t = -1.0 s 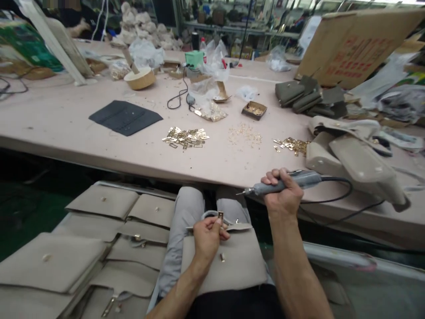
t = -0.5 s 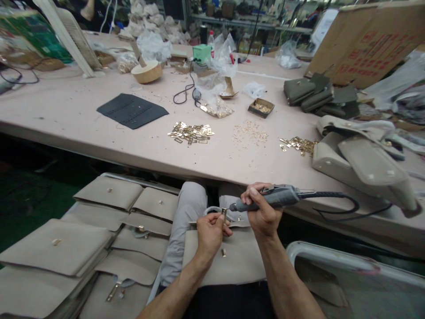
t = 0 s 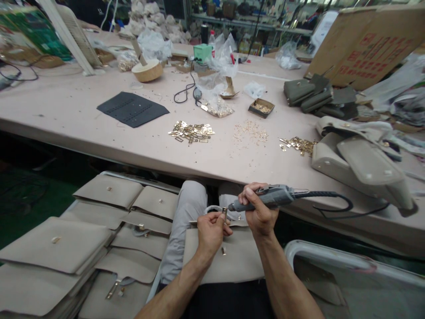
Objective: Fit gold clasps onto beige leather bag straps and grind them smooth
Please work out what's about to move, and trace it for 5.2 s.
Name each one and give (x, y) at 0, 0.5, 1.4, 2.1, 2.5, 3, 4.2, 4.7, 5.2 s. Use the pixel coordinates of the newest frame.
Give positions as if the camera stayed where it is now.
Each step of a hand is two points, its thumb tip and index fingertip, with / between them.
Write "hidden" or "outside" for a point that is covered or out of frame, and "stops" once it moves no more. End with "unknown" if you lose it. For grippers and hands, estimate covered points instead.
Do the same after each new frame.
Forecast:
gray corded electric tool: (266, 198) (251, 198) (293, 194) (305, 168) (294, 154) (288, 150) stops
beige leather handbag: (226, 252) (224, 254) (225, 255) (228, 248) (227, 239) (228, 231) (232, 230) stops
gold clasp: (224, 212) (224, 214) (226, 213) (226, 210) (217, 208) stops
left hand: (227, 213)/(229, 219) (228, 216)/(230, 223) (230, 220)/(228, 213) (230, 216)/(228, 218) (221, 212)/(219, 215) stops
right hand: (248, 190)/(252, 194) (225, 200)/(230, 203) (295, 189)/(293, 187) (308, 156)/(313, 161) (297, 142)/(303, 149) (290, 141)/(297, 147) stops

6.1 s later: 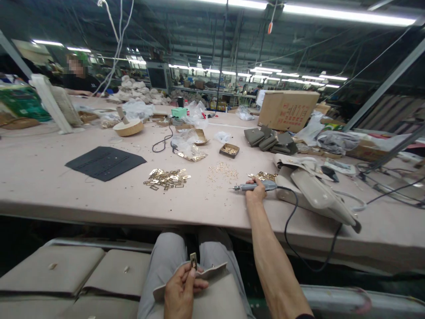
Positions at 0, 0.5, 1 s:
gray corded electric tool: (255, 187) (241, 226) (220, 248)
beige leather handbag: (207, 299) outside outside
right hand: (256, 175)/(261, 181) (235, 217)/(241, 216) (208, 238)/(214, 239)

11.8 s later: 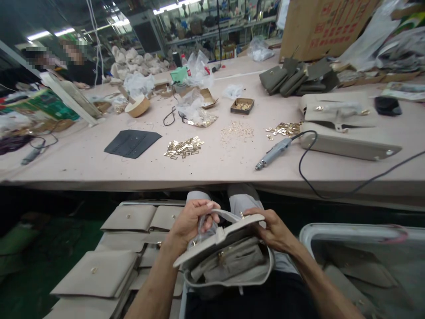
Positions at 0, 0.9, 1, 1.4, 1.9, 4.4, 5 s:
beige leather handbag: (224, 251) (233, 247) (234, 246) (234, 244) hidden hidden (233, 233)
left hand: (216, 207)/(220, 212) (221, 211)/(221, 209) (223, 213)/(219, 206) (222, 213)/(222, 212) (249, 220)/(249, 203) unknown
right hand: (250, 222)/(244, 219) (247, 214)/(237, 211) stops

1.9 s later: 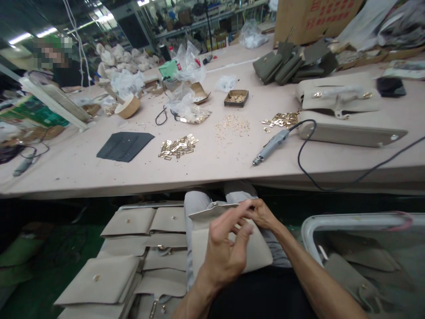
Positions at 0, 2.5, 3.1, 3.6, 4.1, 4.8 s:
beige leather handbag: hidden hidden (231, 234) (233, 244) (231, 246) (230, 247)
gold clasp: hidden hidden (234, 161) (225, 209) (224, 224) (225, 228)

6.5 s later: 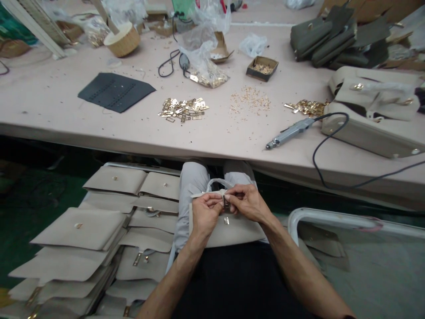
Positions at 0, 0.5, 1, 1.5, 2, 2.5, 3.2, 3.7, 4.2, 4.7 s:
left hand: (226, 203)/(221, 198) (226, 202)/(222, 201) (227, 201)/(221, 201) (229, 201)/(223, 205) (228, 202)/(223, 210) (229, 202)/(223, 210) (228, 204)/(223, 202) (227, 205)/(223, 198) stops
right hand: (225, 198)/(224, 200) (225, 199)/(223, 198) (225, 207)/(231, 216) (224, 210)/(229, 218) (225, 213)/(229, 215) (226, 213)/(232, 210) stops

